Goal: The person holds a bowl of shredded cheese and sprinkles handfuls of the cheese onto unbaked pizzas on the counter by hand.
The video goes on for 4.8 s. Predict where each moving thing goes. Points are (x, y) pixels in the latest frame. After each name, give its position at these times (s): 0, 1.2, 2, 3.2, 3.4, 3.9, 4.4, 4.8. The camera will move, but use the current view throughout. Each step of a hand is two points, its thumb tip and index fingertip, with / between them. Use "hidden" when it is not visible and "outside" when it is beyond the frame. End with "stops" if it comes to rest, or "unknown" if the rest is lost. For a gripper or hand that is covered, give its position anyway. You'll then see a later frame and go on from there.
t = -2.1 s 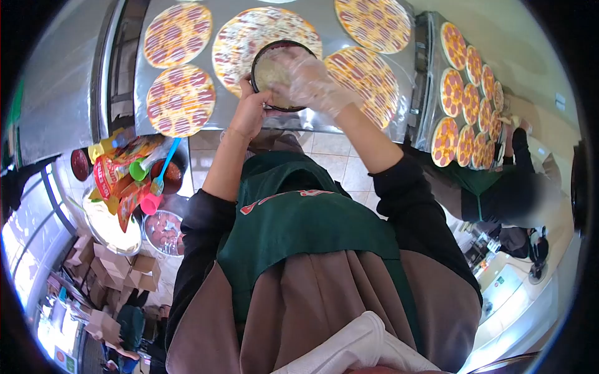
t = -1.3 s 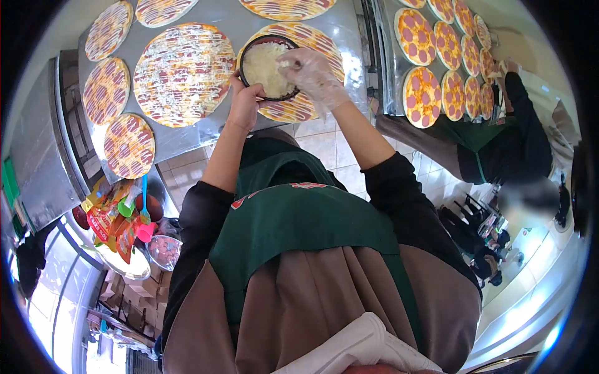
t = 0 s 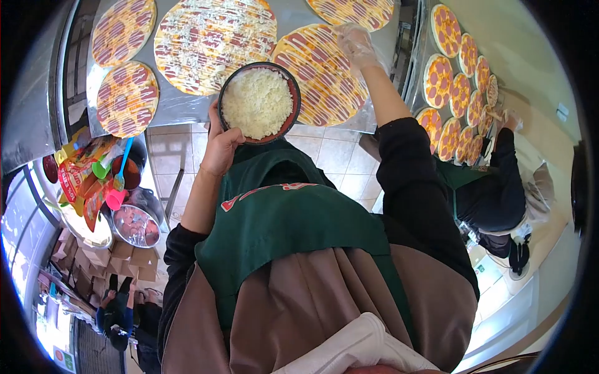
dark round bowl of shredded cheese: (259, 103) (231, 116) (235, 112) (217, 109) (224, 103) (263, 83) (303, 88) (302, 84)
left hand: (240, 134)/(227, 96) (217, 151)/(199, 116) (220, 145)/(203, 110) (203, 146)/(185, 113) (210, 138)/(193, 104) (251, 109)/(233, 82) (288, 107)/(274, 78) (291, 105)/(273, 79)
right hand: (340, 31)/(335, 29) (305, 61)/(300, 59) (313, 42)/(305, 36) (295, 24)/(299, 19) (316, 36)/(315, 31) (327, 67)/(329, 62) (292, 110)/(287, 91) (297, 107)/(293, 88)

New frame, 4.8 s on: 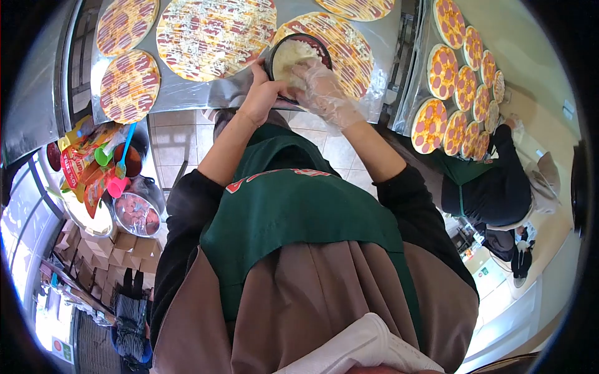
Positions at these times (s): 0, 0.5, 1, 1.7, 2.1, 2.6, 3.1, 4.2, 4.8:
dark round bowl of shredded cheese: (299, 66) (277, 80) (228, 101) (217, 114) (213, 118) (224, 115) (231, 114) (246, 103) (258, 98)
left hand: (287, 86)/(271, 62) (265, 100)/(249, 74) (218, 132)/(200, 106) (203, 143)/(190, 113) (199, 150)/(189, 118) (207, 144)/(195, 111) (213, 142)/(202, 109) (222, 130)/(215, 96) (235, 124)/(228, 88)
right hand: (294, 89)/(290, 70) (304, 70)/(301, 59) (291, 69)/(290, 63) (295, 88)/(293, 79) (299, 81)/(295, 72) (310, 96)/(305, 88) (318, 100)/(321, 91) (328, 108)/(330, 105) (333, 109)/(335, 106)

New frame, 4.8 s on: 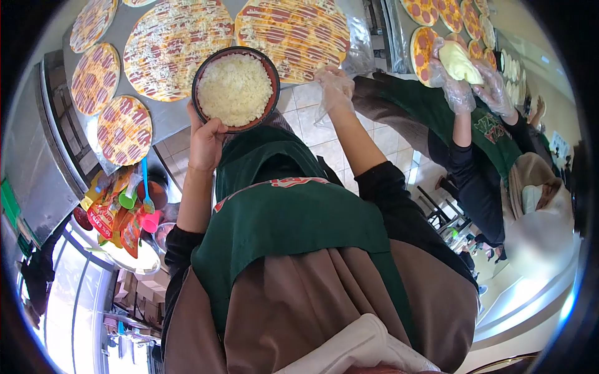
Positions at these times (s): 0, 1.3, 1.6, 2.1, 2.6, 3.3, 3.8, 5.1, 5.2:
dark round bowl of shredded cheese: (236, 89) (246, 74) (247, 73) (251, 70) (255, 64) (255, 63) (262, 56) (285, 28) (289, 29)
left hand: (223, 122)/(204, 92) (233, 108)/(212, 78) (235, 108)/(215, 78) (239, 104)/(219, 74) (243, 97)/(217, 69) (245, 95)/(220, 68) (251, 87)/(225, 63) (277, 48)/(260, 29) (281, 49)/(263, 30)
right hand: (321, 72)/(323, 68) (320, 61)/(321, 56) (342, 48)/(344, 45) (345, 47)/(347, 46) (348, 35)/(350, 32) (350, 34)/(349, 31) (345, 40)/(346, 40) (284, 47)/(282, 30) (281, 48)/(280, 31)

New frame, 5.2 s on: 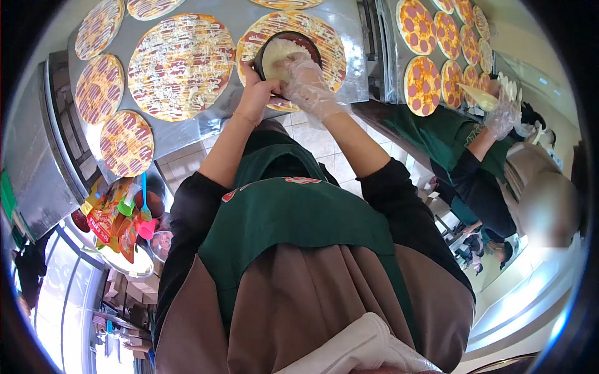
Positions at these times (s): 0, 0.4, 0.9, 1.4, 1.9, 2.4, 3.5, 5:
dark round bowl of shredded cheese: (287, 65) (279, 66) (237, 84) (224, 104) (216, 105) (215, 107) (219, 105) (209, 115)
left hand: (278, 86)/(263, 63) (267, 85)/(248, 62) (223, 115)/(208, 87) (214, 136)/(196, 109) (207, 136)/(188, 110) (206, 139)/(189, 113) (208, 137)/(190, 109) (203, 148)/(185, 125)
right hand: (279, 84)/(279, 65) (299, 68)/(299, 58) (327, 44)/(332, 39) (279, 37)/(278, 34) (271, 32)/(270, 32) (261, 38)/(263, 35) (298, 16)/(299, 11) (266, 43)/(267, 41)

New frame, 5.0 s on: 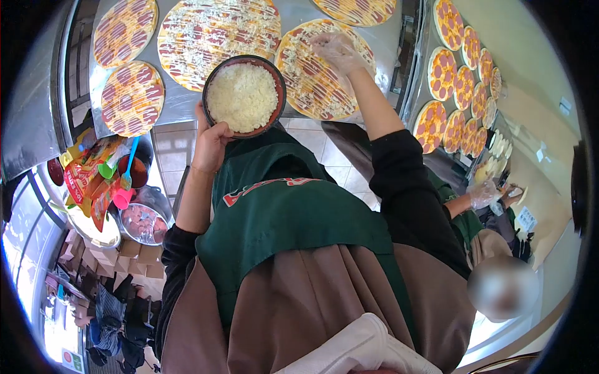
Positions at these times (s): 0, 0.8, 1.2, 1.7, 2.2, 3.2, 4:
dark round bowl of shredded cheese: (244, 95) (279, 77) (316, 68) (302, 66) (266, 62) (245, 71) (255, 74)
left hand: (228, 127)/(213, 97) (265, 102)/(248, 74) (304, 88)/(288, 60) (290, 84)/(274, 56) (246, 87)/(232, 56) (224, 100)/(210, 67) (233, 102)/(221, 67)
right hand: (316, 46)/(315, 44) (333, 68)/(328, 60) (307, 92)/(311, 68) (322, 86)/(322, 74) (337, 71)/(338, 67) (324, 82)/(321, 78) (348, 95)/(349, 90)

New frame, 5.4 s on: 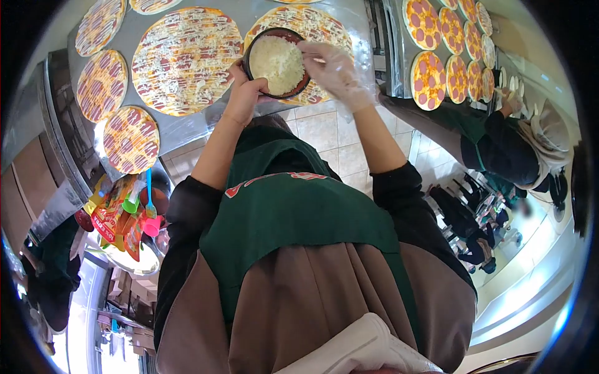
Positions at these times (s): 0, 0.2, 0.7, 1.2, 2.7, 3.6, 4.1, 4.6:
dark round bowl of shredded cheese: (278, 64) (294, 67) (284, 62) (241, 57) (183, 78) (231, 43) (235, 44) (225, 51)
left hand: (267, 83)/(249, 60) (276, 87)/(265, 61) (277, 82)/(256, 59) (230, 81)/(210, 59) (171, 115)/(155, 85) (213, 79)/(201, 51) (221, 80)/(206, 48) (212, 88)/(197, 58)
right hand: (304, 61)/(304, 45) (278, 73)/(281, 49) (277, 82)/(279, 64) (310, 66)/(313, 55) (287, 59)/(287, 55) (342, 66)/(342, 64) (339, 75)/(339, 74) (315, 87)/(313, 81)

